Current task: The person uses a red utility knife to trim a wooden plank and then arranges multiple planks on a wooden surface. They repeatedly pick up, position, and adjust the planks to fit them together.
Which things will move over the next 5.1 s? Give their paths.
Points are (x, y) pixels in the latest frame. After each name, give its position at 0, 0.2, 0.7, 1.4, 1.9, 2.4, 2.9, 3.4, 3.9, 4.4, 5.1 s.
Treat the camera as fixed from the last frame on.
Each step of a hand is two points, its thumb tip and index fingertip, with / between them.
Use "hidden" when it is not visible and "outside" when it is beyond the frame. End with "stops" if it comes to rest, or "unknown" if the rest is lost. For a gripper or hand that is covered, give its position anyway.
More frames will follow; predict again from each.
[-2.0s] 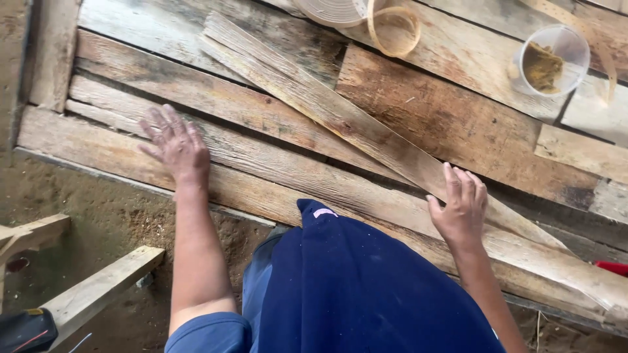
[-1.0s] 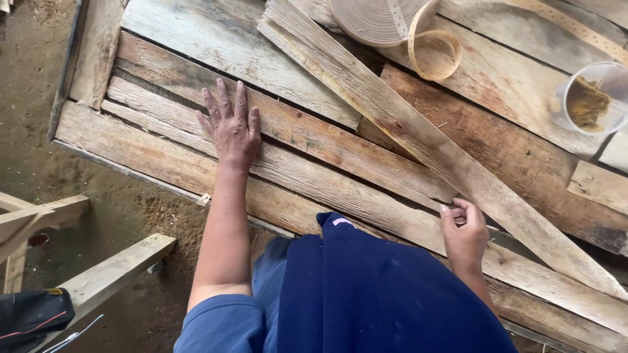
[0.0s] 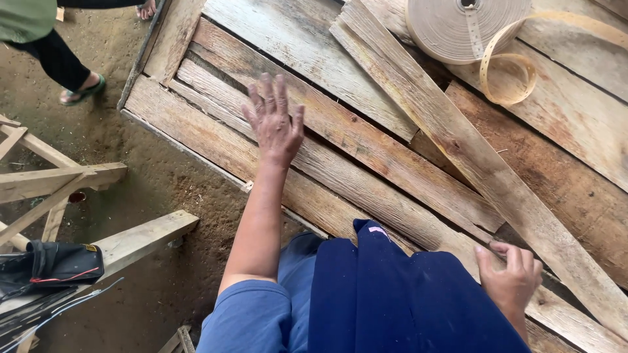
long thin wood veneer strip with a knot: (485, 171) (485, 171) (485, 171) (485, 171) (492, 182) (512, 185) (514, 247) (513, 254) (504, 248) (503, 248) (561, 295)
left hand: (301, 105)/(276, 79) (281, 114)/(253, 96) (281, 114)/(252, 96) (285, 113)/(261, 92) (303, 113)/(276, 88) (424, 211)/(430, 179) (429, 217)/(438, 194) (476, 230)/(485, 234) (470, 227)/(474, 241) (463, 231)/(471, 243) (506, 263)/(511, 262)
right hand: (479, 249)/(496, 248) (471, 260)/(489, 254) (469, 257)/(484, 253) (466, 256)/(485, 250) (540, 260)/(592, 237) (579, 282)/outside (614, 313)/outside outside outside outside (614, 350)/outside

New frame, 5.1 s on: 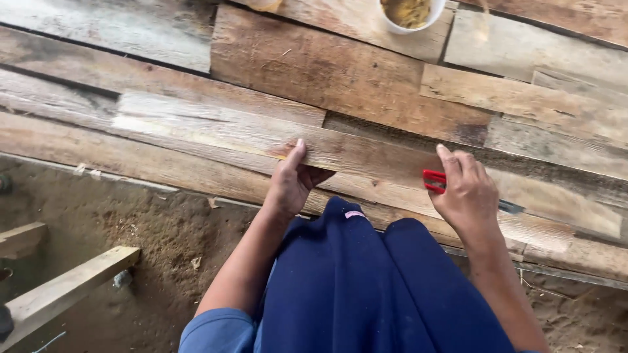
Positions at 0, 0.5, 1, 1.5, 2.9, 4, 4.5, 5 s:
long thin wood veneer strip with a knot: (378, 160) (380, 139) (358, 141) (352, 142) (372, 181) (519, 182) (514, 174) (502, 176)
red utility knife: (461, 189) (460, 203) (442, 208) (437, 206) (453, 215) (526, 194) (522, 194) (518, 193)
left hand: (303, 142)/(320, 144) (327, 192)/(327, 157) (327, 187)/(328, 157) (327, 186)/(330, 160) (287, 145)/(293, 130) (455, 168)/(464, 184) (322, 133)/(321, 113) (344, 135)/(333, 113)
right hand: (429, 189)/(441, 150) (432, 196)/(449, 166) (417, 203)/(432, 176) (412, 203)/(427, 177) (423, 210)/(436, 173) (499, 200)/(504, 163) (495, 197)/(497, 162) (492, 196)/(491, 164)

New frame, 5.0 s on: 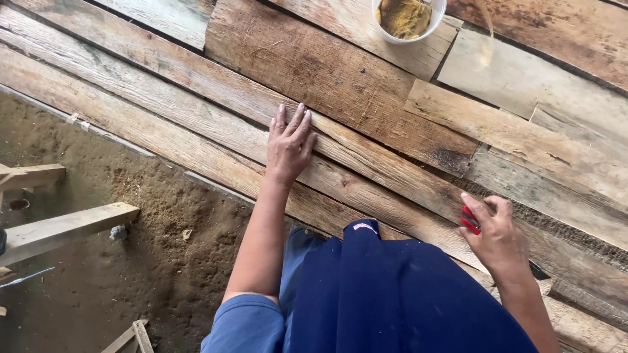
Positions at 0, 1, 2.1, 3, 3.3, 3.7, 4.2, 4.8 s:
long thin wood veneer strip with a knot: (486, 214) (507, 223) (467, 204) stops
red utility knife: (489, 233) (492, 233) (526, 207) (515, 185) (439, 200) (386, 179) (327, 141) (325, 140)
left hand: (317, 135)/(310, 112) (317, 134)/(314, 113) (344, 122)/(342, 99) (305, 119)/(293, 98) (256, 96)/(242, 76) (234, 84)/(223, 61) stops
right hand: (461, 231)/(466, 197) (471, 222)/(481, 196) (507, 194)/(529, 179) (494, 178)/(511, 163) (421, 195)/(429, 174) (366, 173)/(370, 150) (303, 138)/(306, 108) (299, 137)/(301, 109)

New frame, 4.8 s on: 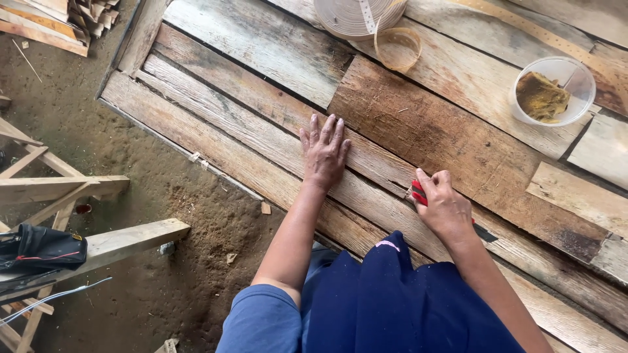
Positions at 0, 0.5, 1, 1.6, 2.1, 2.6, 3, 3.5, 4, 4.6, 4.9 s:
red utility knife: (443, 207) (441, 211) (559, 203) (580, 202) (578, 206) (577, 208) (577, 208) (577, 207) (577, 210) (578, 211) (552, 236)
left hand: (351, 142)/(343, 121) (349, 141)/(342, 119) (367, 99)/(352, 74) (366, 96)/(344, 73) (366, 95)/(343, 72) (366, 96)/(343, 73) (362, 98)/(341, 75) (365, 95)/(343, 72) (366, 96)/(345, 72) (364, 96)/(344, 73) (359, 96)/(342, 71)
right hand: (413, 200)/(419, 173) (416, 203)/(422, 175) (529, 195)/(555, 177) (533, 197)/(571, 171) (532, 195)/(574, 166) (531, 194)/(572, 168) (531, 194)/(571, 167) (532, 193)/(572, 167) (534, 196)/(571, 171) (538, 197)/(577, 170) (514, 225)/(546, 187)

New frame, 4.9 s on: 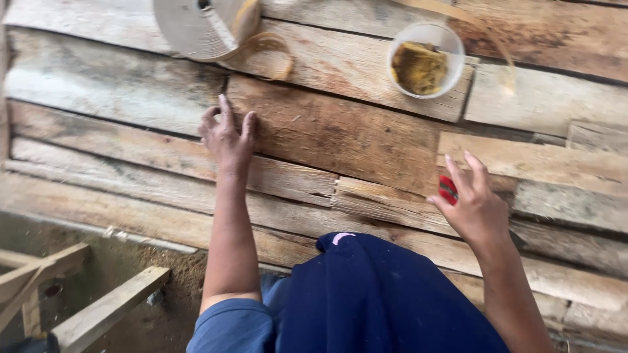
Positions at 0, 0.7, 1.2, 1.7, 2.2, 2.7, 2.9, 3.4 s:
red utility knife: (466, 204) (427, 201) (288, 130) (290, 126) (345, 138) (513, 165) (516, 149) (592, 225)
left hand: (250, 114)/(221, 95) (217, 81)/(213, 70) (215, 77)/(205, 63) (212, 75)/(203, 59) (206, 96)/(208, 77) (414, 159)/(420, 132) (444, 162)/(449, 129) (488, 204)/(506, 156)
right hand: (433, 201)/(449, 157) (395, 195)/(403, 160) (262, 143)/(238, 110) (264, 140)/(239, 108) (311, 139)/(300, 107) (491, 164)/(506, 141) (496, 151)/(512, 125) (565, 217)/(583, 210)

